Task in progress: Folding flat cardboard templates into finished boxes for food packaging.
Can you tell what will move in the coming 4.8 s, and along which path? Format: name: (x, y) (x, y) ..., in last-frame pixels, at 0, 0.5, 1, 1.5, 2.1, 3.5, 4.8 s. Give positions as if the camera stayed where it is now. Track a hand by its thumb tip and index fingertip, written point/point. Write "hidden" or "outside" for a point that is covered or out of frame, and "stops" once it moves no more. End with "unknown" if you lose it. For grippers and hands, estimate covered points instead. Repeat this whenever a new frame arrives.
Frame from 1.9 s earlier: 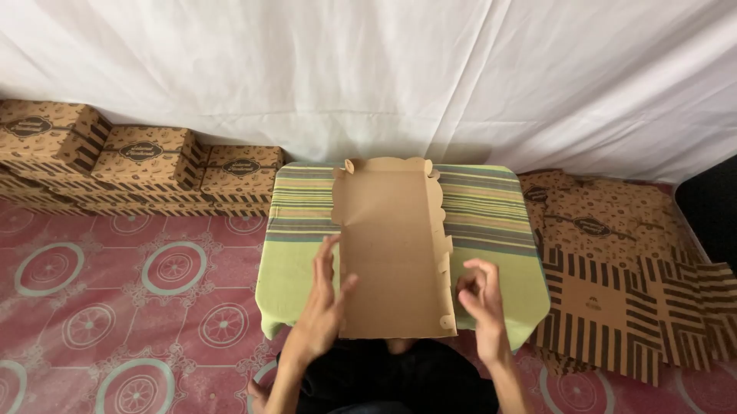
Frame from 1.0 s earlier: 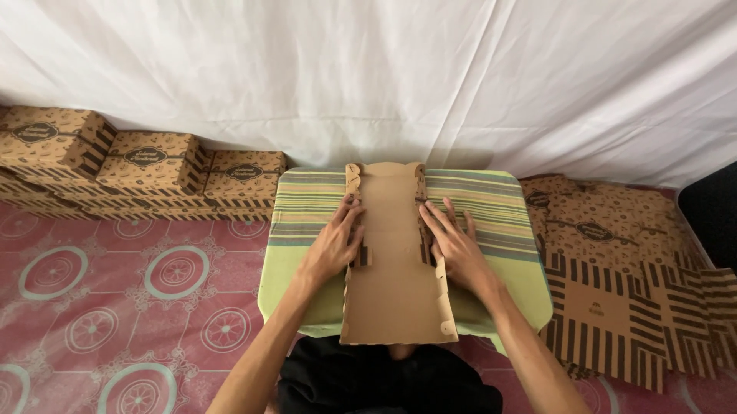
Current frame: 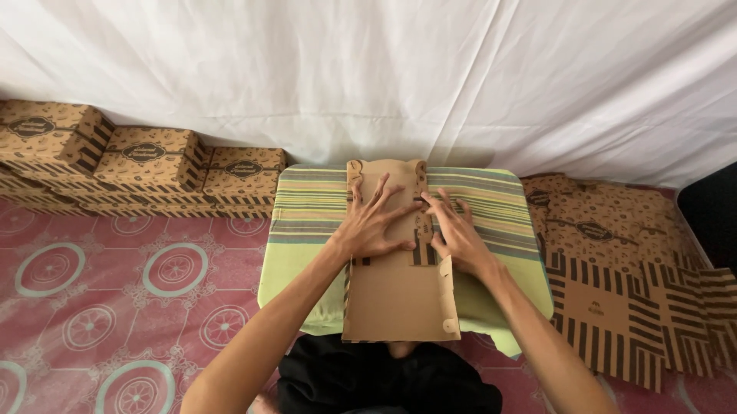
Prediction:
left hand: (416, 251)/(420, 205) (416, 255)/(419, 208) (415, 256)/(415, 188) (415, 254)/(416, 195) (414, 253)/(415, 194) (371, 229)/(376, 205) (347, 269)/(360, 245)
right hand: (440, 236)/(423, 195) (423, 196)/(415, 171) (422, 195)/(418, 177) (421, 222)/(420, 188) (422, 195)/(415, 170) (424, 233)/(419, 203) (448, 278)/(438, 250)

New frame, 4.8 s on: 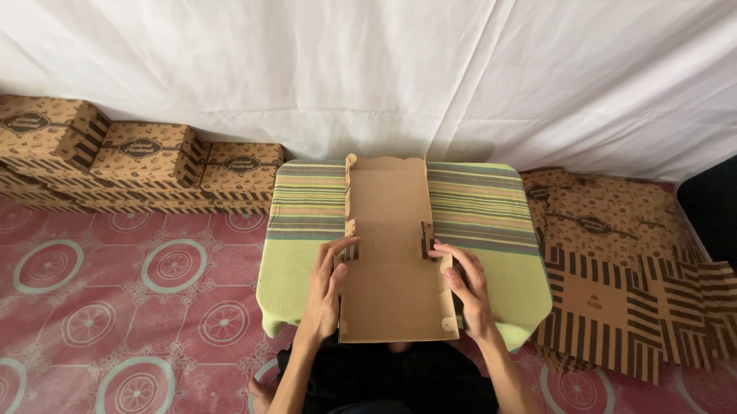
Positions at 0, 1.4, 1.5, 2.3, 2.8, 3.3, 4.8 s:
brown cardboard box template with striped sides: (394, 248) (392, 228) stops
left hand: (344, 265)/(358, 241) (352, 230)/(348, 209) (353, 229)/(349, 207) (364, 225)/(356, 208) (359, 237)/(365, 220) (363, 235)/(364, 218) (436, 252)/(436, 241)
right hand: (446, 274)/(435, 246) (439, 240)/(442, 220) (437, 242)/(441, 219) (446, 244)/(447, 228) (434, 230)/(447, 231) (442, 234)/(449, 226) (443, 233)/(447, 230)

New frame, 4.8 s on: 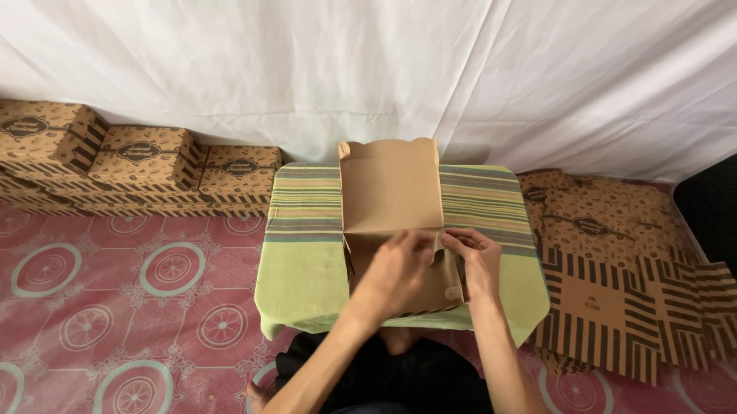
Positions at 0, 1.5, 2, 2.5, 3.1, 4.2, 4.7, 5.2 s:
left hand: (434, 254)/(434, 243) (430, 241)/(423, 225) (432, 250)/(434, 245) (416, 251)/(408, 235) (350, 255)/(344, 242) (347, 262)/(342, 246) stops
right hand: (440, 235)/(444, 232) (441, 235)/(444, 216) (445, 240)/(450, 240) (444, 246)/(448, 247) (408, 254)/(398, 242) (378, 282)/(353, 245) (381, 285)/(349, 239) (381, 285)/(345, 240)

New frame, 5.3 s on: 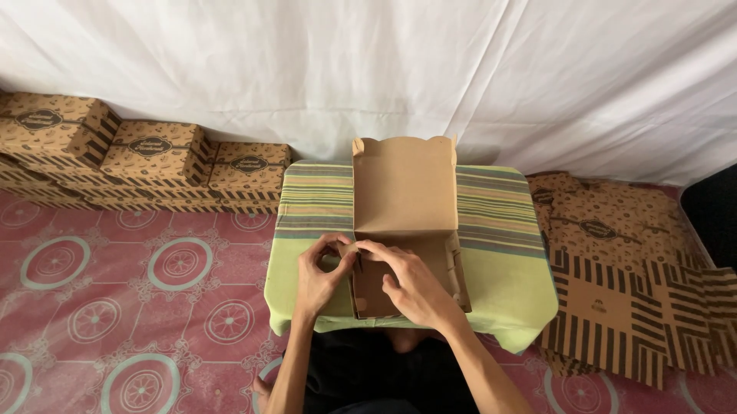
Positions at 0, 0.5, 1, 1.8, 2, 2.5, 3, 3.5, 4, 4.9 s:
left hand: (356, 255)/(351, 244) (356, 256)/(353, 243) (359, 255)/(354, 241) (366, 256)/(360, 235) (365, 260)/(360, 239) (367, 260)/(362, 240) (361, 260)/(362, 242) (354, 246)/(360, 240) (364, 257)/(362, 241) (363, 294)/(346, 243)
right hand: (388, 281)/(353, 238) (386, 282)/(350, 238) (385, 284)/(348, 240) (386, 265)/(372, 258) (381, 250)/(376, 259) (367, 247)/(369, 258) (376, 251)/(378, 263) (359, 256)/(363, 261) (454, 243)/(457, 262) (440, 293)/(465, 286)

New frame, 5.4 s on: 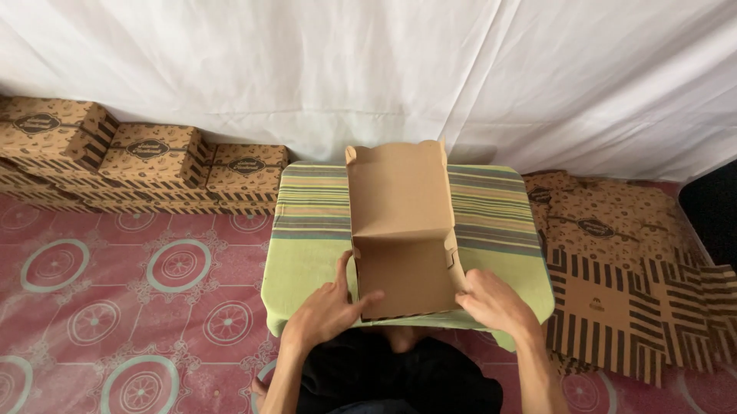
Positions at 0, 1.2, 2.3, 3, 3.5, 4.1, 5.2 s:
brown cardboard box template with striped sides: (403, 232) (406, 201) (392, 198) stops
left hand: (381, 291)/(341, 250) (340, 265)/(327, 228) (349, 257)/(352, 229) (356, 269)/(362, 244) (359, 270)/(361, 243) (397, 258)/(387, 229) (433, 261)/(422, 229)
right hand: (464, 301)/(479, 307) (488, 199)/(491, 180) (432, 216)/(462, 174) (429, 271)/(426, 231) (430, 265)/(415, 227) (431, 267)/(418, 251) (429, 232)/(417, 200)

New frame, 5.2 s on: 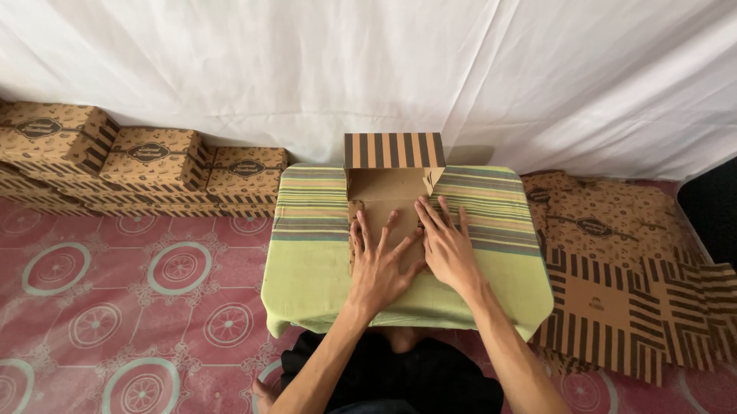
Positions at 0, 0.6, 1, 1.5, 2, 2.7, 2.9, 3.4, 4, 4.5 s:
left hand: (432, 264)/(421, 232) (426, 263)/(419, 231) (427, 267)/(420, 235) (410, 225)/(396, 192) (393, 284)/(365, 244) (362, 302)/(369, 278) (357, 282)/(369, 261) (359, 255)/(357, 247) (344, 249)/(356, 246) (345, 250)/(351, 224)
right hand: (428, 234)/(416, 203) (430, 271)/(429, 238) (427, 236)/(415, 204) (426, 235)/(415, 203) (424, 238)/(421, 203) (438, 275)/(426, 261) (435, 258)/(432, 250) (441, 247)/(436, 249) (356, 262)/(350, 250) (356, 261)/(349, 248)

